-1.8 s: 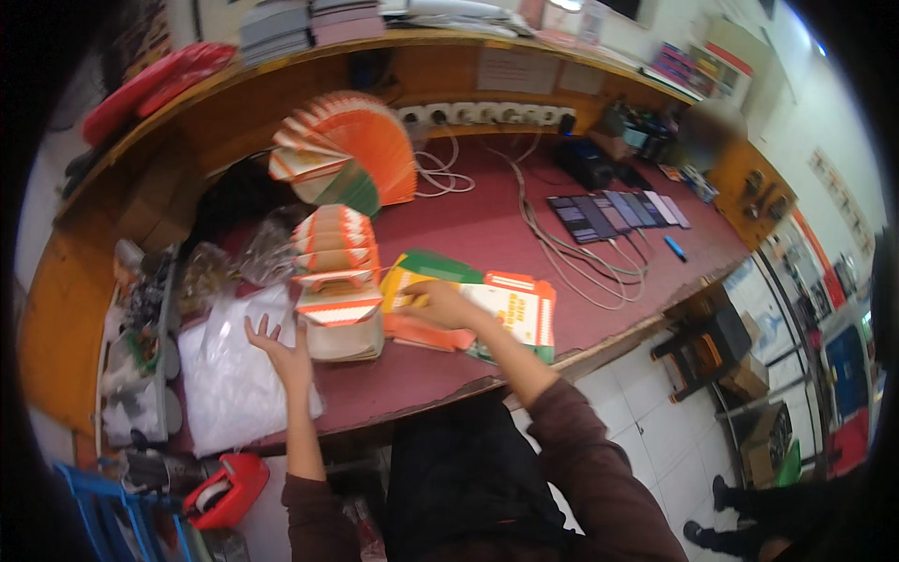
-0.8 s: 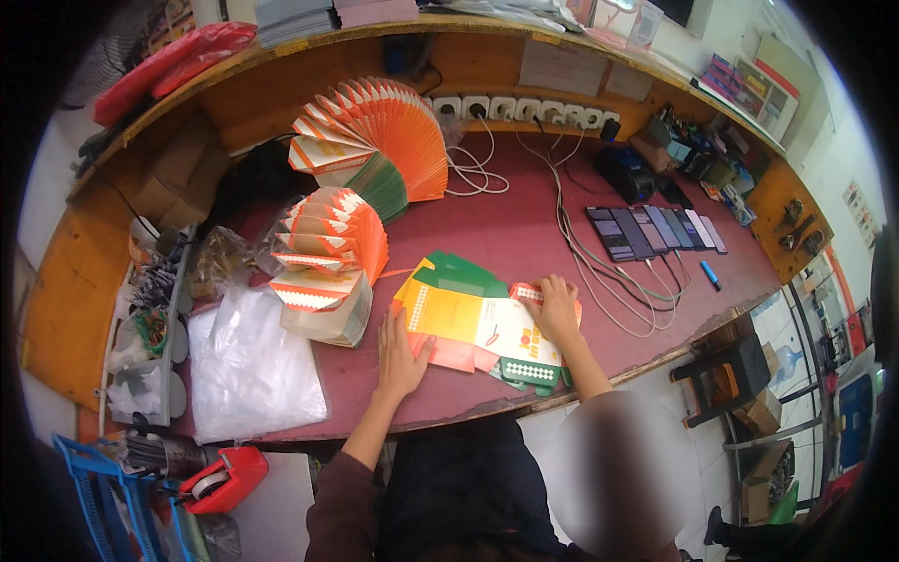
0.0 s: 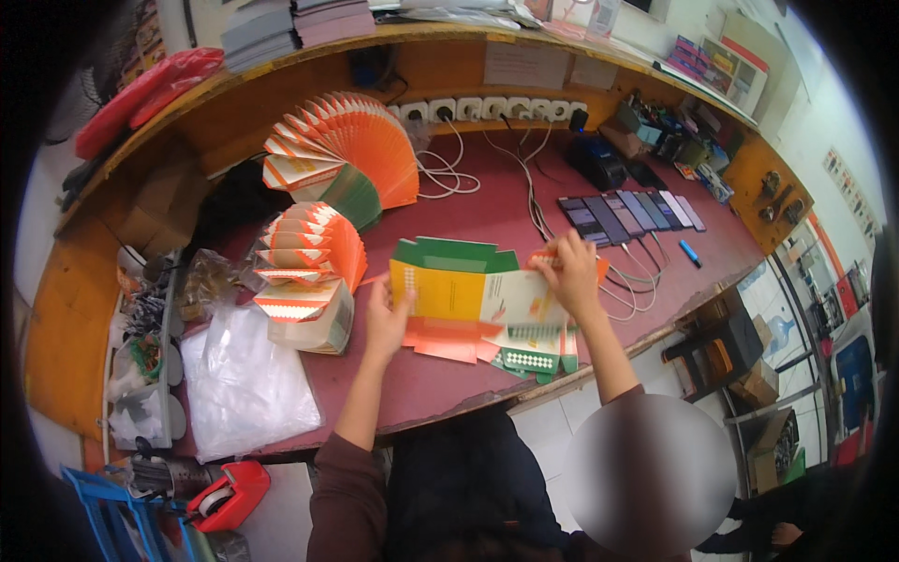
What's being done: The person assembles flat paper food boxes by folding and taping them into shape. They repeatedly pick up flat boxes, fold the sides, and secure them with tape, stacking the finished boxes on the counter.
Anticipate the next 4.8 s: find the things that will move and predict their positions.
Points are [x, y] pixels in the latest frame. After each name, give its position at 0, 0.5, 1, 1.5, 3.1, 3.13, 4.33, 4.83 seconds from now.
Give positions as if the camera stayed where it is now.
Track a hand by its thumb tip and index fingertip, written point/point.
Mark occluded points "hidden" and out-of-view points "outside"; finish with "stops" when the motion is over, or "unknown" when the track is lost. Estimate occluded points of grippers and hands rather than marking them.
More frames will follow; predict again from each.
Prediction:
bunch of flat yellow, orange and green paper boxes: [482, 294] [481, 294] [482, 314] [482, 314] [490, 321] stops
left hand: [414, 289]/[400, 268] [418, 307]/[408, 289] [419, 311]/[403, 302] [419, 313]/[404, 304] [413, 330]/[407, 337] [410, 330]/[403, 334] [466, 345]/[442, 339] [483, 350]/[466, 335]
right hand: [534, 264]/[548, 252] [535, 270]/[550, 262] [516, 288]/[527, 279] [514, 285]/[529, 279] [435, 343]/[459, 334] [434, 338]/[457, 331] [496, 343]/[515, 322] [490, 325]/[506, 291]

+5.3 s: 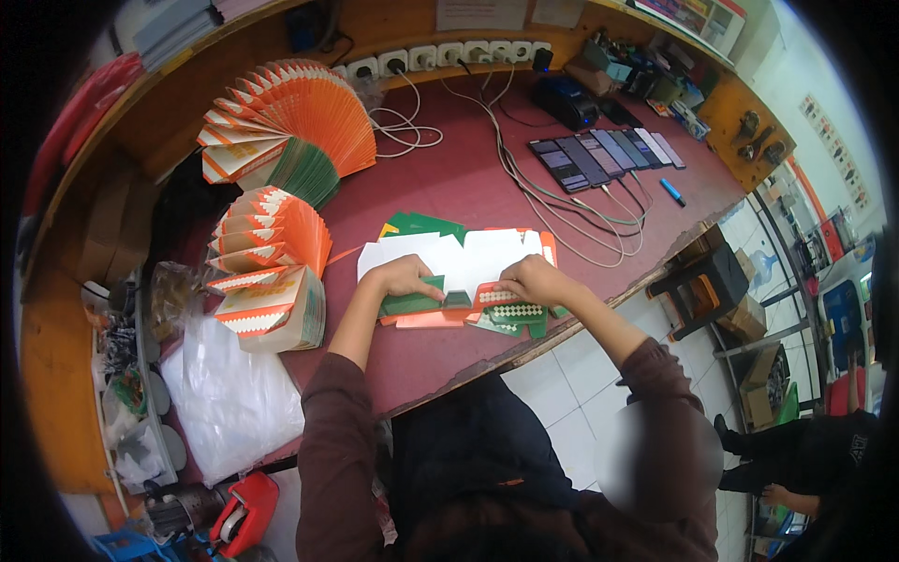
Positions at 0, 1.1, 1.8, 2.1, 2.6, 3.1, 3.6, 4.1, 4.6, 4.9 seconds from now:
bunch of flat yellow, orange and green paper boxes: [458, 271] [456, 266] [528, 244] [534, 207] [490, 275] [488, 288] [496, 270] [487, 269] [473, 278] [472, 277]
left hand: [441, 300]/[424, 295] [509, 296]/[505, 294] [504, 248]/[505, 249] [461, 103]/[463, 70] [402, 277]/[391, 288] [404, 294]/[384, 261] [442, 309]/[430, 295] [440, 266]/[416, 283] [454, 286]/[432, 296] [456, 300]/[437, 297]
right hand: [497, 291]/[508, 288] [547, 322]/[548, 292] [566, 271]/[583, 204] [560, 184]/[563, 166] [432, 320]/[449, 303] [425, 296]/[430, 282] [441, 280]/[443, 253] [460, 312]/[465, 301] [475, 278]/[484, 265] [468, 186]/[481, 196]

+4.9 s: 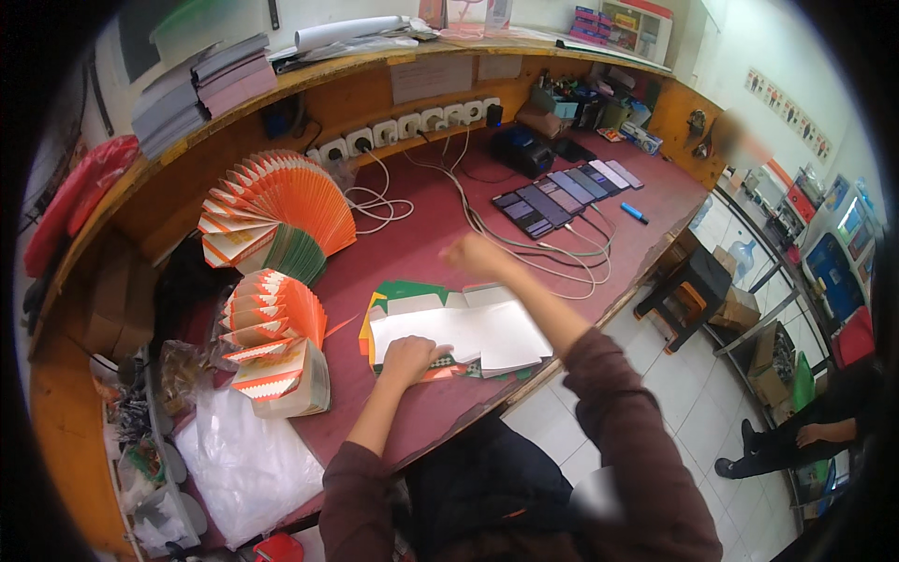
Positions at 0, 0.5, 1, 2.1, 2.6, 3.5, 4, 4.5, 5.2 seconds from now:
bunch of flat yellow, orange and green paper boxes: [458, 332] [447, 333] [441, 344] [440, 347] [438, 342] [436, 349] [441, 353] [412, 276] [511, 502]
left hand: [446, 354]/[429, 355] [440, 362]/[424, 367] [430, 349]/[417, 370] [429, 358]/[416, 376] [494, 369]/[481, 345] [494, 361]/[475, 365] [493, 364]/[480, 363] [342, 252]/[358, 247] [509, 488]/[522, 460]
right hand: [440, 250]/[454, 257] [407, 310]/[419, 300] [453, 369]/[463, 357] [460, 336]/[468, 330] [505, 342]/[517, 311] [529, 388]/[527, 372] [524, 361]/[538, 327] [528, 347]/[550, 294] [570, 533]/[562, 489]

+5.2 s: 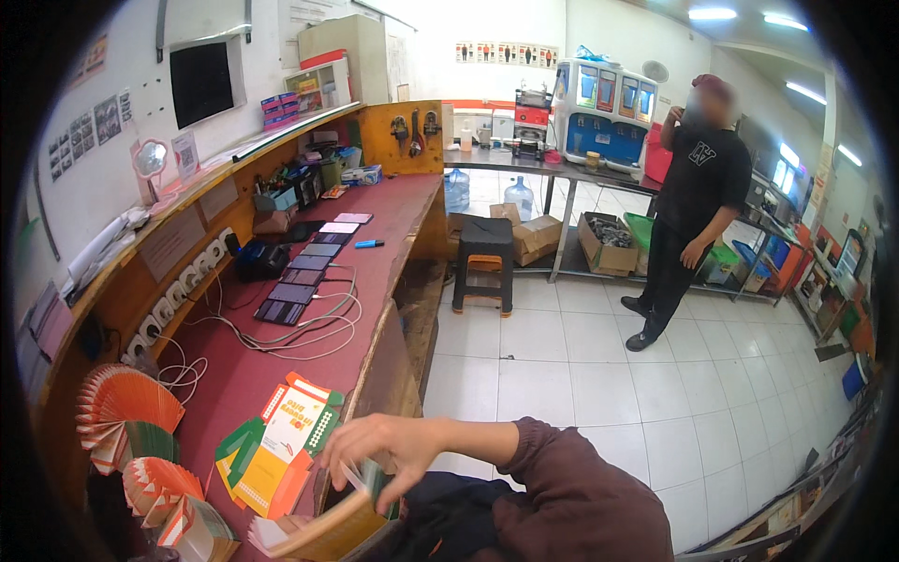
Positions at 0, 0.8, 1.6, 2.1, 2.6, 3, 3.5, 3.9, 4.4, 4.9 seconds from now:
bunch of flat yellow, orange and green paper boxes: [337, 517] [375, 545] [351, 546] [336, 539] [376, 551] [349, 539] [284, 536] [268, 500] [232, 486] [227, 498]
left hand: [343, 510]/[345, 485] [309, 479]/[288, 466] [323, 547]/[311, 545] [313, 531]/[289, 514] [343, 556]/[348, 541] [317, 540]/[320, 531] [290, 549]/[248, 536] [227, 506]/[232, 513] [150, 488]/[111, 472] [169, 491]/[140, 463]
right hand: [389, 514]/[340, 484] [396, 540]/[405, 515] [381, 543]/[373, 526] [359, 536]/[352, 522] [324, 476]/[307, 438] [369, 536]/[352, 516] [331, 520]/[326, 507] [268, 483]/[266, 473] [213, 472]/[211, 441] [243, 505]/[233, 479]

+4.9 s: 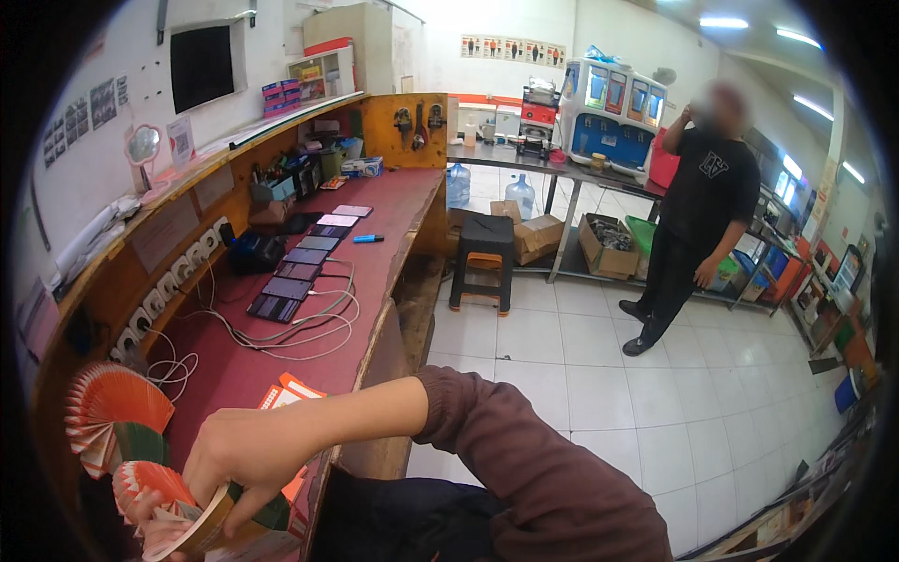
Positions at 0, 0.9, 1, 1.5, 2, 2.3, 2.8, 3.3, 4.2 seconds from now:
bunch of flat yellow, orange and green paper boxes: [225, 523] [255, 445] [251, 445] [249, 445] [245, 442] [252, 450] [278, 454] [273, 454] [285, 475]
left hand: [163, 516]/[130, 483] [285, 505]/[273, 500] [282, 500]/[274, 498] [276, 493]/[271, 504] [274, 492]/[257, 488] [296, 520]/[285, 512] [303, 508]/[293, 522] [303, 520]/[290, 530] [323, 545]/[280, 512]
right hand: [243, 532]/[230, 504] [311, 477]/[313, 471] [309, 474]/[313, 467] [290, 481]/[297, 466] [276, 472]/[268, 465] [303, 490]/[305, 477] [337, 492]/[344, 474] [335, 502]/[326, 478] [345, 468]/[329, 458]

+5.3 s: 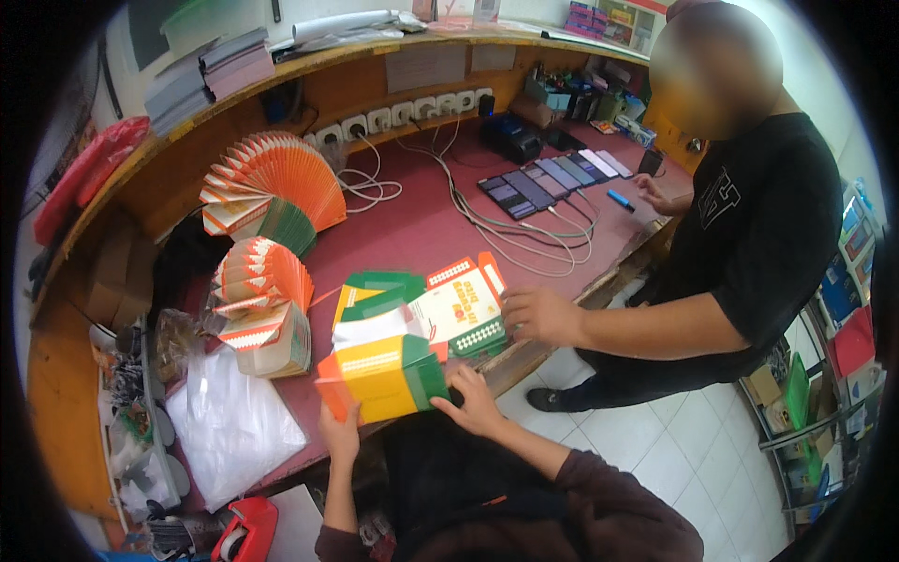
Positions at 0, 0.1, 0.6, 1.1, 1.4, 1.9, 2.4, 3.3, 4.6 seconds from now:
bunch of flat yellow, orange and green paper boxes: [382, 368] [367, 376] [363, 365] [379, 306] [385, 355] [425, 448] [467, 483] [465, 480] [435, 417]
left hand: [354, 401]/[337, 394] [341, 406]/[329, 400] [332, 396]/[324, 396] [344, 336]/[331, 327] [358, 378]/[349, 381] [390, 474]/[391, 474] [438, 533]/[438, 503] [421, 477]/[427, 461] [373, 390]/[382, 374]
right hand: [436, 401]/[448, 387] [456, 392]/[465, 382] [520, 304]/[531, 279] [415, 336]/[436, 287] [412, 364]/[443, 369] [489, 446]/[476, 427] [511, 475]/[495, 464] [491, 446]/[475, 440] [464, 360]/[447, 349]

